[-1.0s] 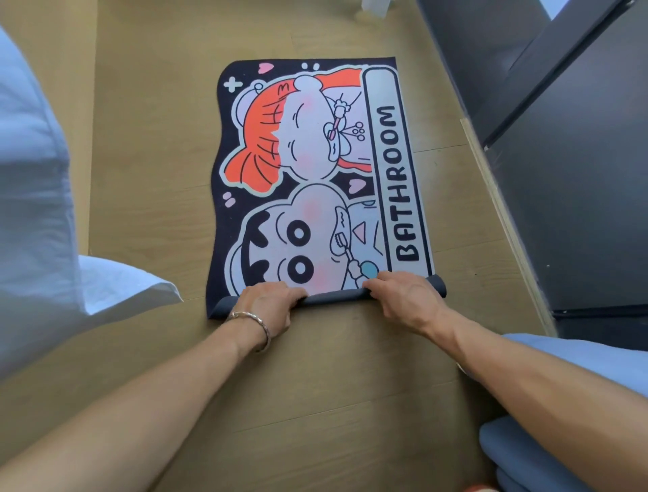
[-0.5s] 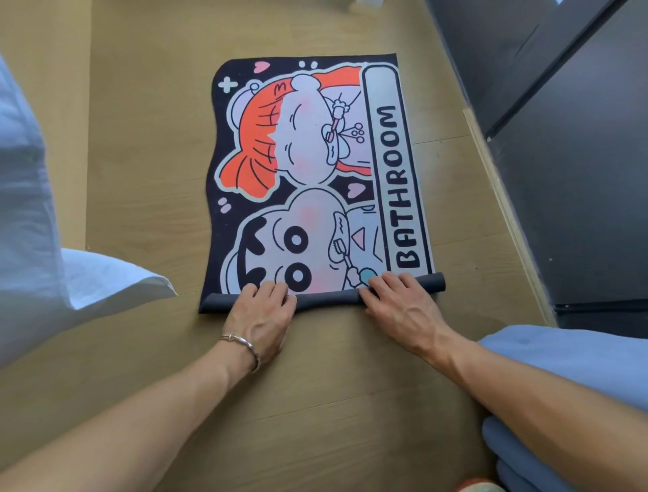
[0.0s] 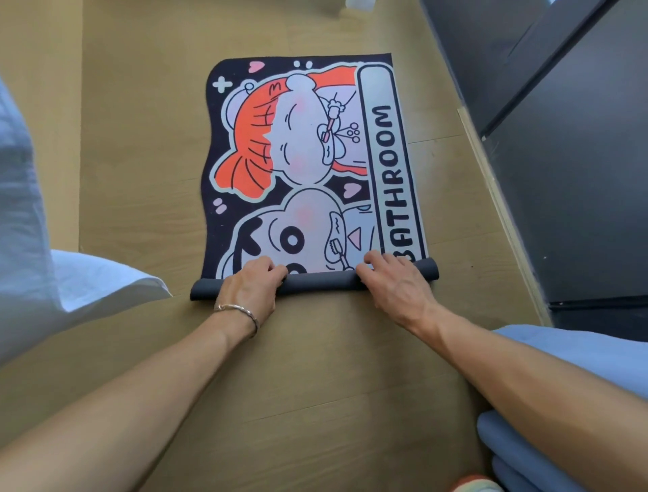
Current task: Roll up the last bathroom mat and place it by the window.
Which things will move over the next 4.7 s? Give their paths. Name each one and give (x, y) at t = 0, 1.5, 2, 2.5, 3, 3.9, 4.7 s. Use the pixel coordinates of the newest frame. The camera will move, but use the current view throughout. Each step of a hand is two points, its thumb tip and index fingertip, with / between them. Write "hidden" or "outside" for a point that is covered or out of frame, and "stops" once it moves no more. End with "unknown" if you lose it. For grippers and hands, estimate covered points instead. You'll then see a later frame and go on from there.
cartoon bathroom mat with dark gray backing: (311, 178) (309, 191) (309, 191) (310, 199) (309, 191) (310, 199) (310, 212)
left hand: (274, 279)/(278, 274) (283, 278)/(282, 275) (277, 304)/(286, 271) (282, 275)/(294, 269) (279, 282)/(290, 250) (286, 273)/(291, 260) (311, 310)/(289, 282)
right hand: (376, 275)/(368, 275) (361, 274)/(356, 261) (364, 279)/(350, 269) (366, 279)/(350, 265) (350, 265)/(345, 256) (352, 262)/(343, 255) (320, 275)/(324, 238)

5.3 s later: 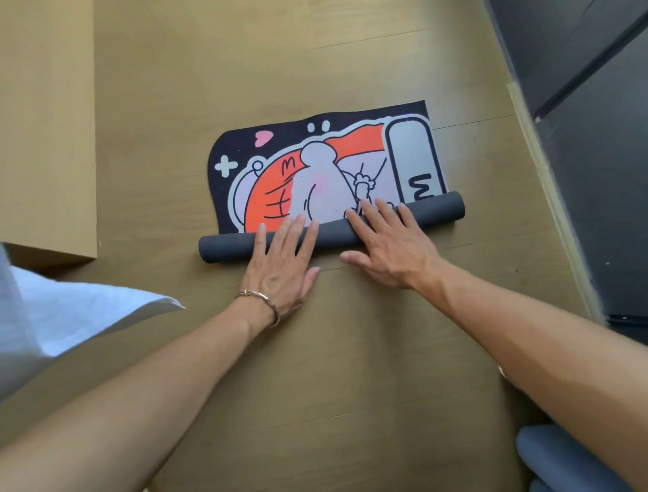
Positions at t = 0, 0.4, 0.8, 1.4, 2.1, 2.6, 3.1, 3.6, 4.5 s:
cartoon bathroom mat with dark gray backing: (328, 185) (328, 187) (343, 281) (344, 264) (340, 236) (336, 219) (357, 230) (506, 206) (537, 186)
left hand: (316, 271)/(308, 221) (299, 244)/(317, 210) (312, 345)/(331, 314) (329, 347)/(322, 295) (323, 289)/(322, 235) (337, 240)/(324, 186) (349, 257)/(334, 228) (497, 252)/(502, 210) (435, 252)/(437, 230)
right hand: (340, 250)/(348, 205) (349, 237)/(349, 211) (377, 369)/(378, 317) (346, 312)/(357, 250) (345, 264)/(355, 210) (341, 255)/(347, 200) (386, 225)/(393, 219) (471, 193)/(493, 189) (536, 202)/(552, 151)

